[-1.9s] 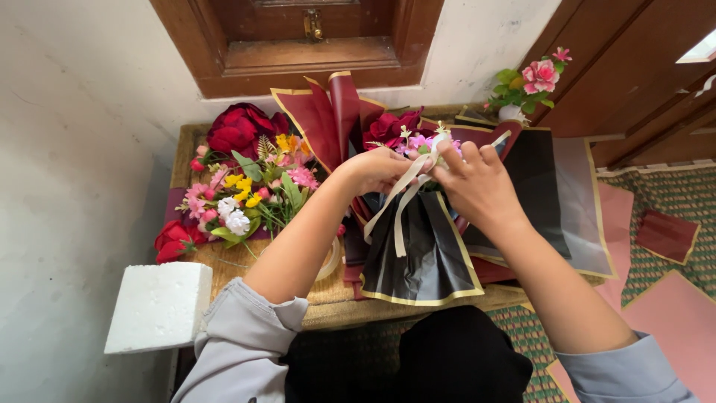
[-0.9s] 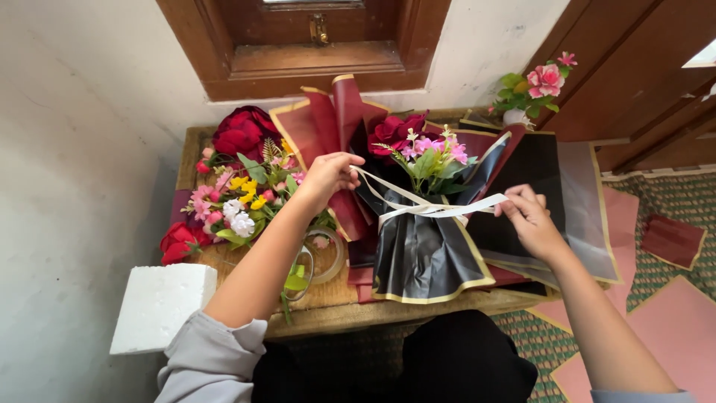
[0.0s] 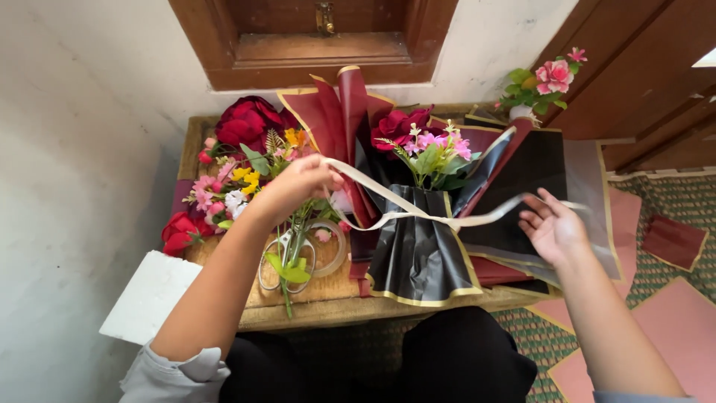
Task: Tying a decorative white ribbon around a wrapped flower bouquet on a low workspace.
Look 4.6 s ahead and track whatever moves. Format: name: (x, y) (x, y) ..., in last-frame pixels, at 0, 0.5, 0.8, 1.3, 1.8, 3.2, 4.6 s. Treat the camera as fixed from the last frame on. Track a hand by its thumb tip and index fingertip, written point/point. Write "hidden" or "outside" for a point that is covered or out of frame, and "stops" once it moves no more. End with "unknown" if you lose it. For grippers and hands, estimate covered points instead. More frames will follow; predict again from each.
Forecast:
white ribbon: (421, 214) (419, 216) (421, 225) (426, 220) (426, 229) (427, 220) (426, 211)
left hand: (336, 180)/(329, 179) (343, 170)/(343, 169) (407, 226)/(404, 219) (388, 210)/(382, 204) (372, 222)/(363, 219) (397, 213)/(398, 202) (371, 194)/(371, 200)
right hand: (546, 196)/(543, 190) (475, 206)/(468, 192) (445, 234)/(441, 229) (472, 223)/(473, 224) (475, 231)/(478, 238) (451, 233)/(447, 230) (477, 215)/(476, 220)

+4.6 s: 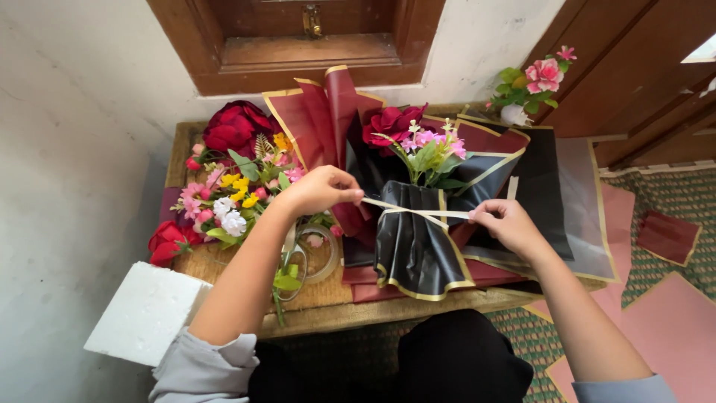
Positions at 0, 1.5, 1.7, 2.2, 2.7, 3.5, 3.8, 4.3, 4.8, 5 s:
white ribbon: (418, 213) (420, 224) (423, 220) (425, 213) (424, 217) (414, 212) (415, 210) (416, 214) (430, 216) (431, 225)
left hand: (362, 196)/(363, 202) (404, 172)/(411, 182) (411, 185)/(425, 182) (418, 201)/(434, 185) (412, 197)/(414, 185) (394, 199)/(391, 204) (373, 185)/(366, 187) (371, 194)/(364, 195) (363, 176)/(292, 160) (384, 196)/(346, 141)
right hand: (470, 215)/(468, 220) (456, 179)/(451, 189) (439, 186)/(431, 179) (421, 195)/(418, 193) (423, 206)/(422, 208) (440, 218)/(440, 218) (457, 223)/(459, 221) (453, 216)/(453, 216) (505, 197)/(532, 188) (524, 192)/(561, 182)

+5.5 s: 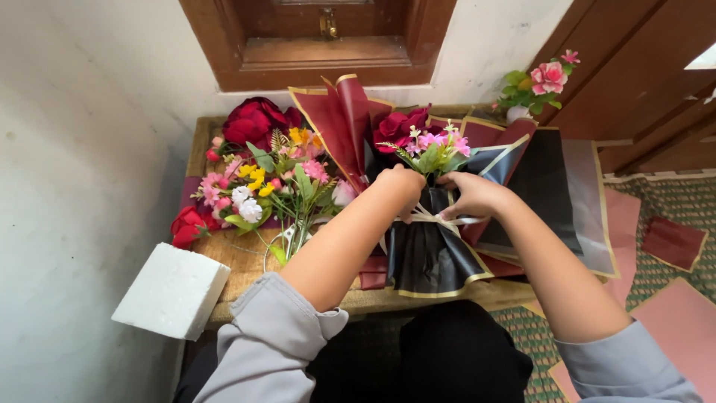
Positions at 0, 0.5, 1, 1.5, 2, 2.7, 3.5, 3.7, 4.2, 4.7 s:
white ribbon: (435, 219) (435, 219) (437, 215) (430, 214) (424, 216) (424, 216) (424, 216) (424, 216) (424, 216) (416, 215)
bouquet wrapped in black and maroon paper: (425, 184) (427, 188) (425, 161) (414, 165) (404, 179) (414, 177) (421, 181) (418, 178) (412, 178) (414, 173)
left hand: (405, 220)/(415, 192) (406, 233)/(418, 190) (386, 204)/(403, 167) (389, 202)/(401, 176) (357, 188)/(327, 194) (374, 181)/(359, 197) (383, 190)/(380, 202) (376, 191)/(378, 199) (371, 191)/(364, 188) (378, 199)/(373, 188)
right hand: (440, 220)/(439, 183) (436, 230)/(440, 199) (434, 200)/(442, 163) (431, 195)/(440, 167) (433, 212)/(437, 186) (434, 209)/(440, 179) (457, 206)/(471, 201) (444, 208)/(456, 204) (441, 207)/(457, 197) (439, 204)/(453, 195)

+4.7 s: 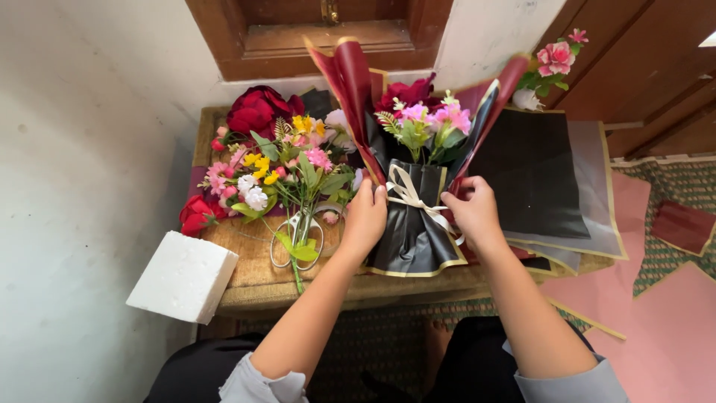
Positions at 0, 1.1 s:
white ribbon: (420, 204) (420, 181)
bouquet wrapped in black and maroon paper: (416, 161) (421, 121)
left hand: (381, 188)/(376, 178) (385, 167)/(385, 172)
right hand: (443, 193)/(457, 184) (450, 173)/(458, 179)

